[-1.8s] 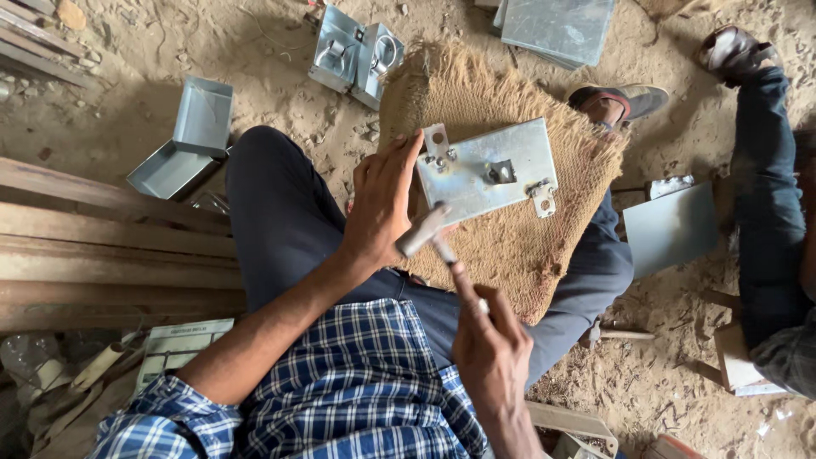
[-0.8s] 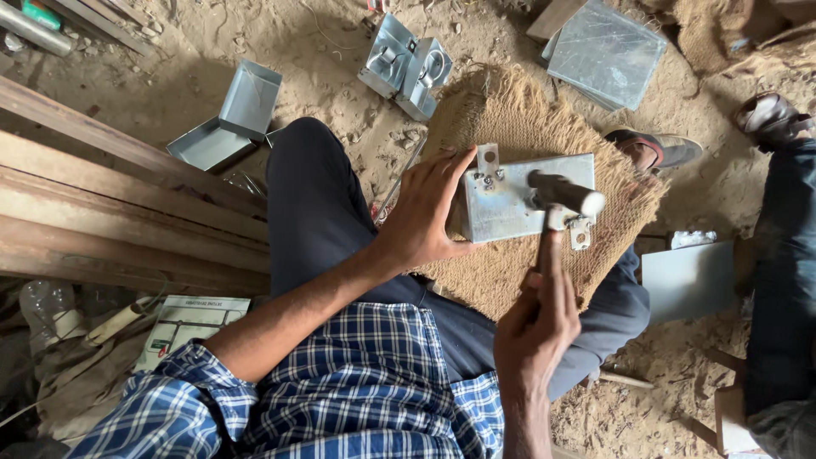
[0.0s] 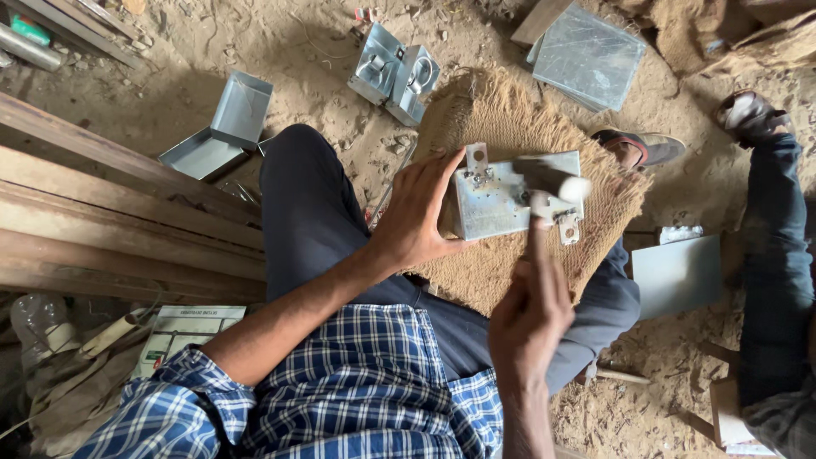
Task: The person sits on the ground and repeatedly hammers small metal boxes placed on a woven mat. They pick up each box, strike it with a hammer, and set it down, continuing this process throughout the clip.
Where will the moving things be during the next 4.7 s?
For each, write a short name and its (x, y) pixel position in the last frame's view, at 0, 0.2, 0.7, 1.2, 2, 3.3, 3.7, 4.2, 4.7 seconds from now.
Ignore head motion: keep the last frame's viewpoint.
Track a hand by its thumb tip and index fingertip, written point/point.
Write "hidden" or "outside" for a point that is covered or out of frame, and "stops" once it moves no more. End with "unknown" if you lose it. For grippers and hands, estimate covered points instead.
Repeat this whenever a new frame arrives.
ball-peen hammer: (538, 227) (510, 211) (512, 207) (517, 208) (573, 216) (575, 200) (534, 205) (502, 213) (503, 206)
left hand: (472, 247)/(458, 151) (472, 248)/(457, 151) (475, 253)/(431, 140) (475, 251)/(431, 139) (475, 250)/(433, 137) stops
right hand: (529, 267)/(536, 224) (517, 258)/(514, 213) (522, 258)/(518, 214) (519, 259)/(525, 218) (546, 256)/(569, 219) (555, 246)/(577, 204) (533, 249)/(538, 203) (509, 265)/(507, 219) (510, 256)/(508, 210)

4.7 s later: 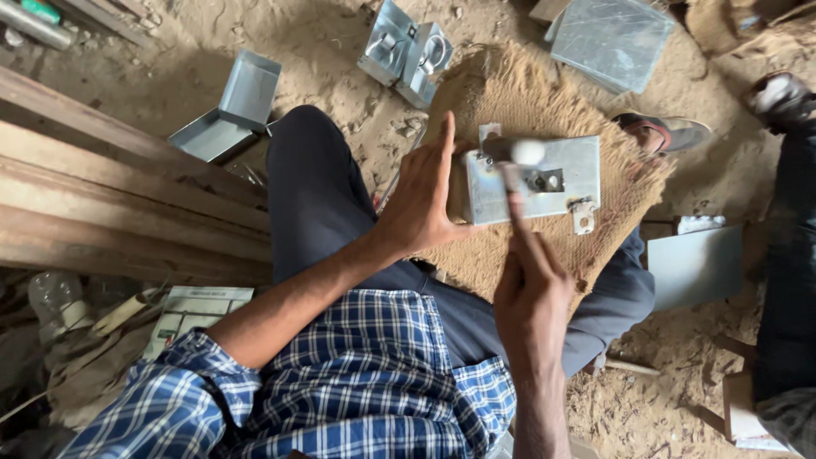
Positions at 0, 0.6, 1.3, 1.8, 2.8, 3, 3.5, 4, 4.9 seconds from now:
ball-peen hammer: (513, 194) (496, 184) (556, 184) (653, 253) (634, 250) (638, 269) (614, 272) (580, 254) (677, 282)
left hand: (485, 230)/(443, 117) (485, 233)/(433, 119) (482, 234)/(432, 120) (480, 229)/(446, 129) (475, 232)/(449, 132) stops
right hand: (519, 246)/(517, 198) (506, 236)/(504, 196) (546, 240)/(558, 194) (620, 291)/(659, 256) (610, 307)/(640, 268) (605, 306)/(639, 277) (592, 309)/(625, 275) (586, 309)/(608, 278) (620, 307)/(657, 280)

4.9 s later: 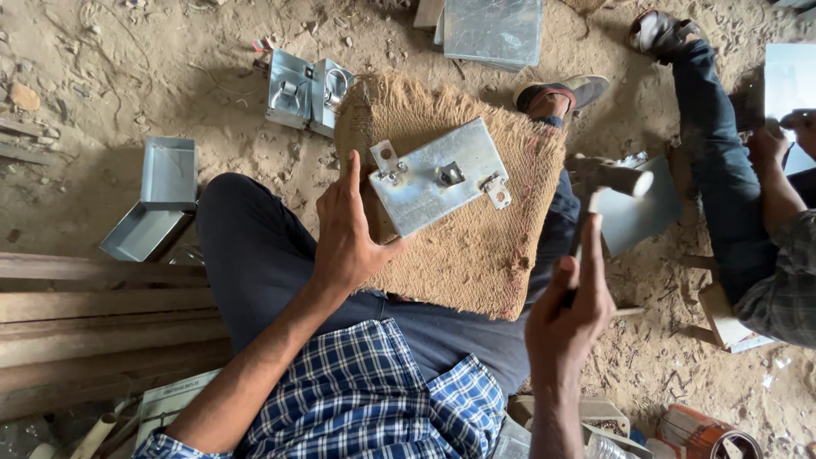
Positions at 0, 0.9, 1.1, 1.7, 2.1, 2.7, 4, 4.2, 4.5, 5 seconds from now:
ball-peen hammer: (589, 217) (519, 256) (521, 252) (534, 264) (531, 264) (535, 256) (531, 238) (603, 228) (507, 195) (630, 245)
metal box with tabs and ring handle: (439, 177) (389, 77) (387, 72) (389, 46) (381, 82) (369, 79) (408, 165) stops
left hand: (410, 239)/(349, 158) (340, 79)/(343, 98) (343, 73)/(340, 97) (325, 68)/(353, 73) (341, 92)/(299, 72) (301, 110)/(315, 104) (446, 171)/(424, 125) (442, 169)/(424, 124) (429, 163)/(425, 122) (428, 163)/(427, 121)
right hand: (553, 256)/(573, 221) (511, 287)/(528, 254) (509, 282)/(528, 251) (517, 296)/(539, 263) (515, 293)/(537, 260) (519, 287)/(536, 256) (524, 279)/(540, 240) (575, 266)/(611, 230) (509, 238)/(519, 201) (582, 272)/(630, 240)

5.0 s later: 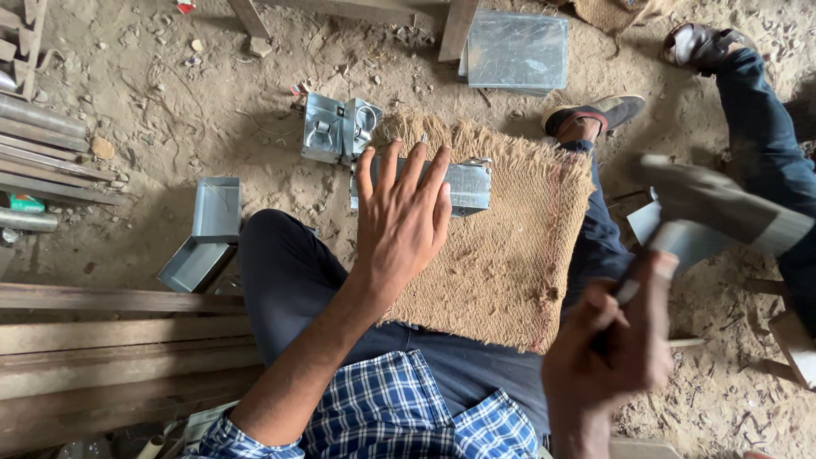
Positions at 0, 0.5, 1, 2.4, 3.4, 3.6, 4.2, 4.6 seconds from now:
ball-peen hammer: (648, 261) (595, 236) (531, 259) (556, 219) (572, 182) (522, 204) (540, 258) (541, 258)
metal box with tabs and ring handle: (422, 184) (421, 185) (424, 186) (420, 186) (418, 183) (416, 186) (431, 191) (396, 172)
left hand: (445, 186)/(441, 146) (444, 186)/(441, 145) (446, 188)/(443, 147) (443, 188)/(433, 149) (439, 182)/(429, 150) (441, 182)/(429, 146) (479, 158)/(475, 154) (409, 115)/(416, 96)
right hand: (600, 289)/(648, 256) (578, 285)/(604, 244) (525, 303)/(540, 267) (550, 264)/(545, 258) (558, 217)/(550, 219) (525, 235)/(522, 229) (532, 275)/(516, 282) (535, 271)/(520, 282)

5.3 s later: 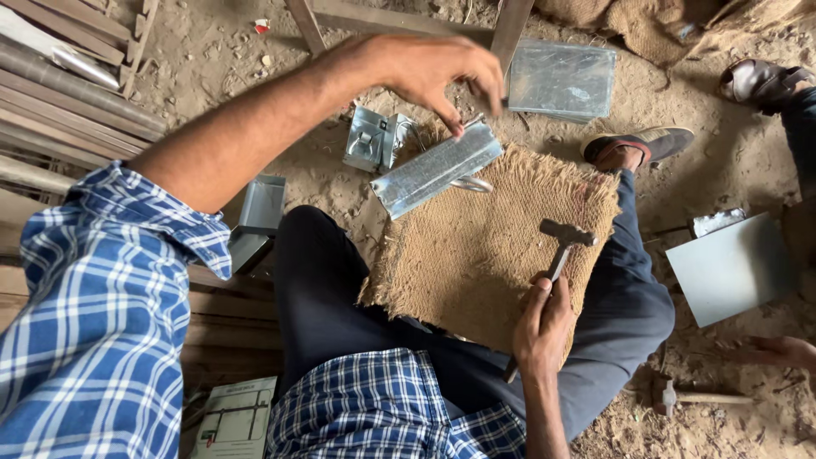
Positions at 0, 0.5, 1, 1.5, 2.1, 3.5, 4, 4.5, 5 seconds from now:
ball-peen hammer: (556, 266) (555, 266) (556, 266) (553, 262) (503, 259) (445, 236) (424, 236) (426, 225) (447, 233)
metal box with tabs and ring handle: (437, 167) (439, 147) (406, 128) (438, 160) (456, 163) (461, 165) (463, 162) (458, 164) (457, 166)
left hand: (461, 136)/(489, 121) (456, 96)/(464, 88) (441, 66)/(438, 74) (464, 97)/(463, 89) (481, 100)/(480, 94) (492, 100)/(488, 99) (492, 100)/(486, 103) stops
right hand: (546, 277)/(530, 284) (546, 276)/(533, 286) (547, 277)/(533, 286) (544, 273)/(530, 281) (508, 283)/(498, 289) (445, 272)/(445, 258) (427, 254)/(438, 256) (431, 252)/(440, 229) (459, 260)/(462, 259)

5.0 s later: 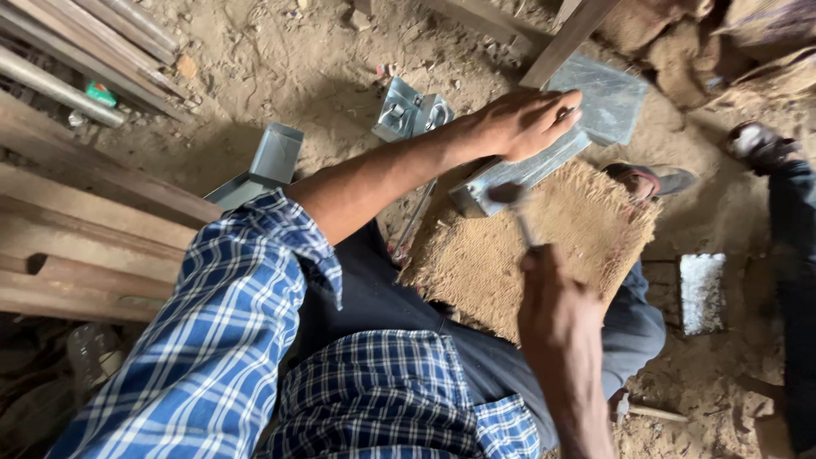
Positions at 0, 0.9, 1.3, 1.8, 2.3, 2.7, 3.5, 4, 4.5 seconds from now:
ball-peen hammer: (525, 235) (540, 273) (561, 277) (573, 276) (572, 279) (564, 271) (634, 231) (663, 224) (632, 245)
metal box with tabs and ring handle: (522, 168) (517, 168) (539, 156) (521, 124) (559, 111) (573, 147) (538, 175) stops
left hand: (576, 111)/(563, 116) (577, 118)/(562, 119) (490, 199)/(469, 124) (480, 140)/(465, 117) (557, 109)/(565, 46) (587, 194)/(624, 140) (543, 218)/(587, 140) (534, 216)/(586, 141) (528, 220)/(583, 141)
right hand: (536, 265)/(532, 264) (530, 292)/(518, 298) (557, 291)/(539, 291) (571, 284)/(549, 297) (568, 290)/(548, 305) (558, 283)/(549, 284) (638, 252)/(624, 251) (643, 254)/(659, 238) (611, 272)/(622, 259)

